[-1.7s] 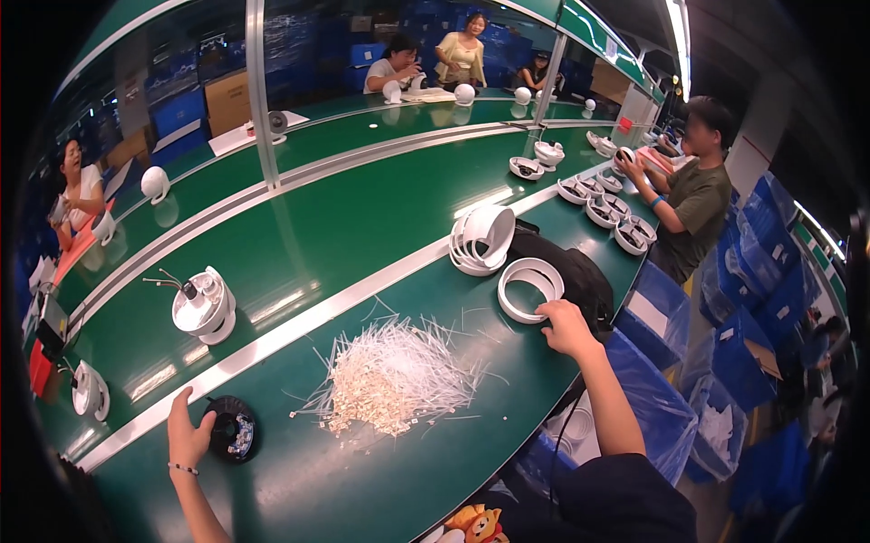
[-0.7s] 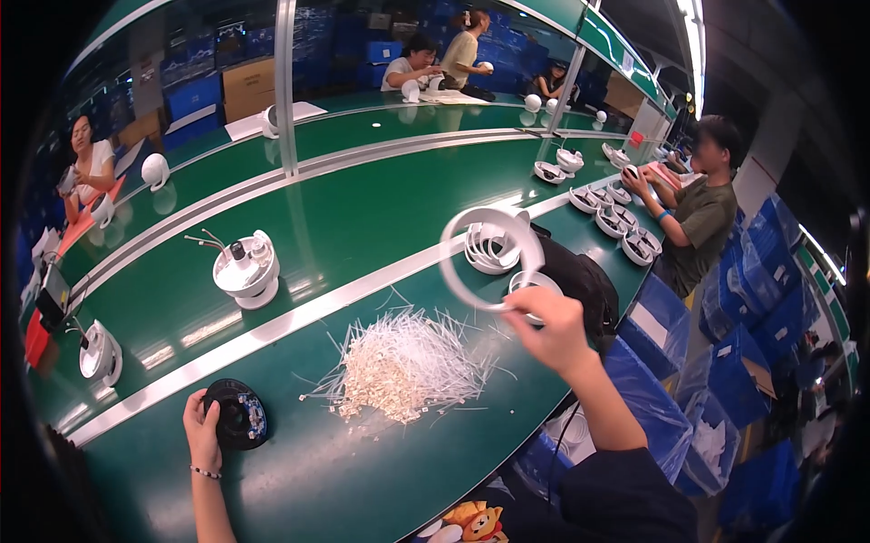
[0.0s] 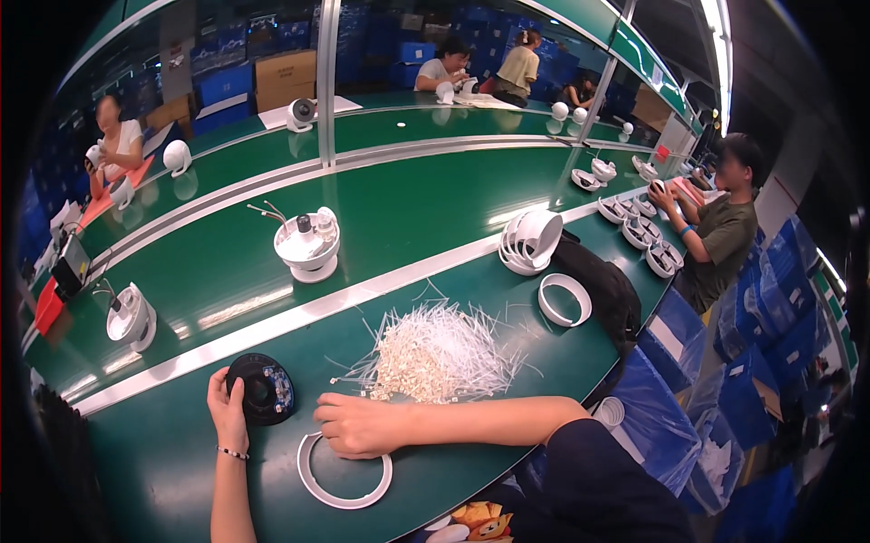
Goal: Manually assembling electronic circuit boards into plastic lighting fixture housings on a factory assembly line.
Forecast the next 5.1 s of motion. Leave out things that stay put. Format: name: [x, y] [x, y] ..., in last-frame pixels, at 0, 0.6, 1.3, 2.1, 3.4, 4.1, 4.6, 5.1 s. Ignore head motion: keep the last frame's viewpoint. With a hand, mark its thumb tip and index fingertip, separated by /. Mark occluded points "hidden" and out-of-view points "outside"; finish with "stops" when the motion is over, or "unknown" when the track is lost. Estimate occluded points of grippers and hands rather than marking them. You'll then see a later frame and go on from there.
black round circuit board holder: [260, 388] [251, 378] [251, 383] [246, 395] [275, 425] [298, 441] [278, 424] [169, 371]
white plastic housing ring: [344, 466] [330, 458] [311, 461] [274, 453] [279, 429] [297, 438] [280, 421] [169, 367]
left hand: [239, 380]/[232, 367] [226, 379]/[222, 373] [218, 384]/[214, 372] [249, 385]/[252, 370] [233, 392]/[299, 383] [262, 409]/[291, 402] [245, 397]/[275, 385] [173, 357]/[183, 341]
right hand: [351, 455]/[353, 442] [348, 507]/[306, 428] [329, 513]/[274, 435] [320, 502]/[275, 406] [306, 480]/[297, 378] [313, 481]/[286, 387] [296, 465]/[291, 377] [364, 534]/[314, 481]

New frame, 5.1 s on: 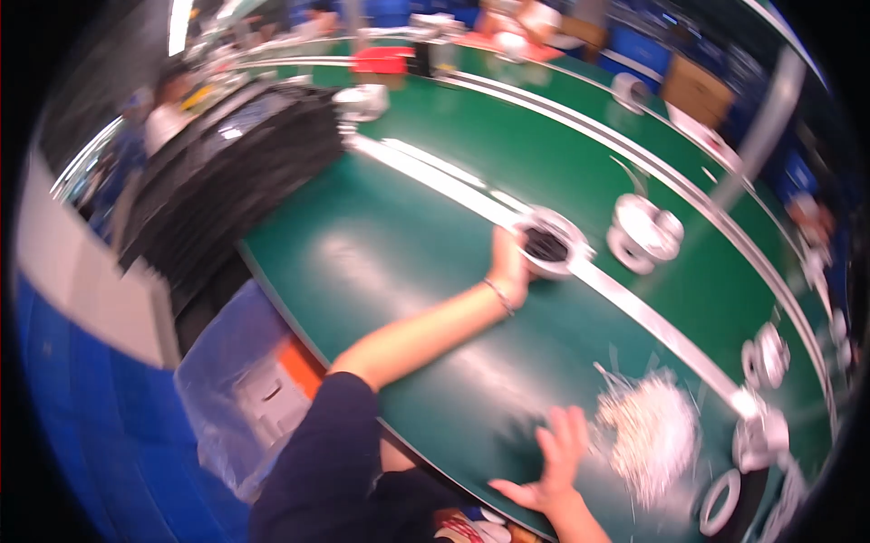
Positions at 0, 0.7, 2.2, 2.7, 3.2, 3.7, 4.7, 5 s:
black round circuit board holder: [546, 244] [699, 307] stops
white plastic housing ring: [551, 243] [699, 307] stops
left hand: [523, 222]/[545, 224] [568, 244]/[568, 218] [572, 367]/[577, 362] [576, 351]/[575, 349] [573, 352]/[574, 348] [571, 357]/[574, 350] [563, 381]/[565, 378] [555, 376]/[556, 371]
right hand: [488, 480]/[539, 429] [443, 499]/[452, 472] [434, 490]/[450, 465] [441, 485]/[453, 465] [445, 484]/[456, 466] [505, 446]/[513, 439] [570, 395]/[567, 384] [555, 401]/[566, 380]

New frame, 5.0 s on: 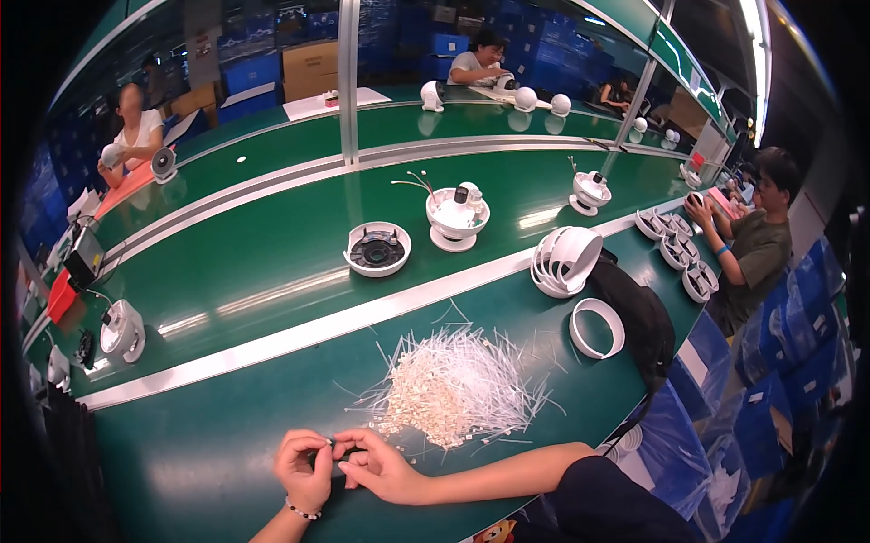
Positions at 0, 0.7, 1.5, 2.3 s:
left hand: [326, 447]/[321, 445] [334, 460]/[331, 460] [312, 469]/[312, 466] [306, 461]/[304, 456]
right hand: [346, 465]/[335, 441] [346, 465]/[331, 456] [323, 469]/[311, 460] [314, 458]/[303, 456]

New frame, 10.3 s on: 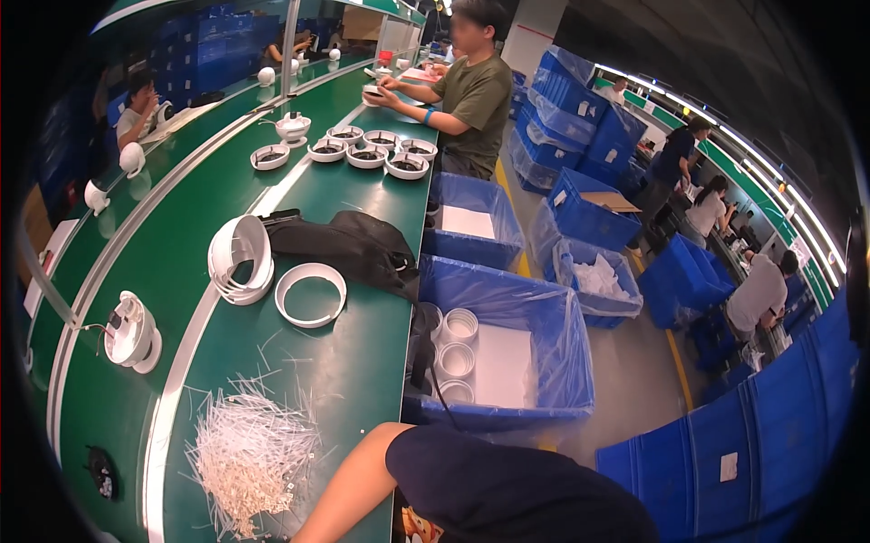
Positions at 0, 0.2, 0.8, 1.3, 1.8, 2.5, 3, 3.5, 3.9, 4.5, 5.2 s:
black round circuit board holder: [102, 472] [102, 472] [102, 472] [106, 434] [109, 422] outside outside outside outside outside outside
white plastic housing ring: [310, 295] [310, 295] [310, 295] [310, 295] [310, 295] [313, 294] [216, 498] outside outside outside outside
left hand: outside outside [121, 494]/[122, 487] [99, 433]/[87, 431] [103, 429]/[89, 427] outside outside outside outside outside outside
right hand: outside outside [256, 531]/[248, 541] [233, 489]/[224, 491] [206, 435]/[204, 427] [303, 323]/[303, 313] [247, 484]/[250, 456] outside outside outside/[185, 478] outside/[191, 509]

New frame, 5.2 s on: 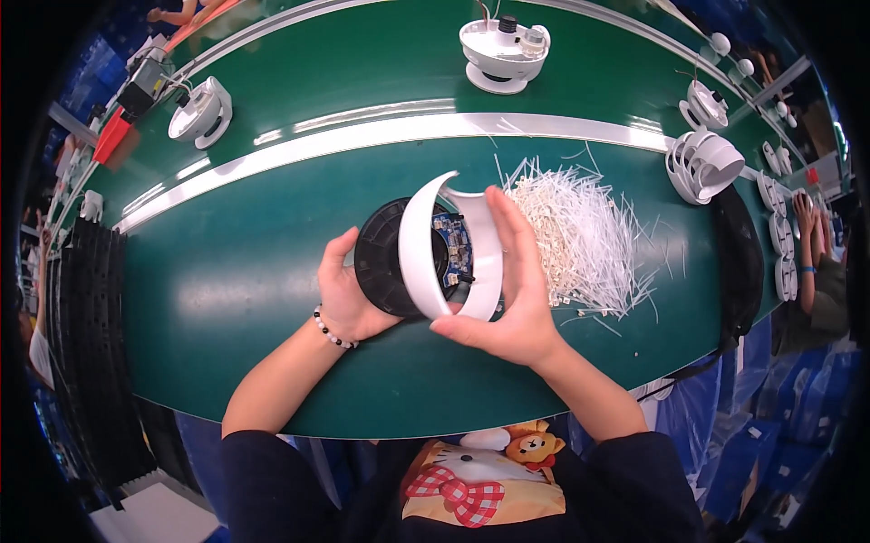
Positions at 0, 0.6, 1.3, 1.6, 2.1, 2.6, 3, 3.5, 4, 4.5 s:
black round circuit board holder: [408, 257] [416, 285] [398, 270] [599, 273] [853, 279] [487, 30] [691, 63] stops
white plastic housing ring: [453, 254] [417, 289] [418, 263] [757, 278] [795, 237] [471, 31] [693, 64] stops
white plastic housing ring: [715, 163] [715, 163] [715, 163] [715, 163] [715, 163] [715, 163] [715, 163] [710, 167] [753, 194] [490, 275]
left hand: [349, 222]/[424, 211] [340, 217]/[435, 230] [329, 241]/[396, 219] [327, 216]/[394, 195] [350, 133]/[376, 126] [328, 51]/[337, 53] [313, 97]/[306, 92] [332, 153]/[325, 130] [340, 149]/[347, 131] [431, 299]/[442, 229]
right hand: [434, 328]/[502, 192] [417, 355]/[444, 221] [393, 346]/[431, 219] [400, 308]/[389, 281] [545, 238]/[614, 171] [656, 189]/[673, 185] [638, 183]/[656, 177] [663, 181]/[668, 176] [728, 187]/[727, 181] [430, 346]/[443, 341]

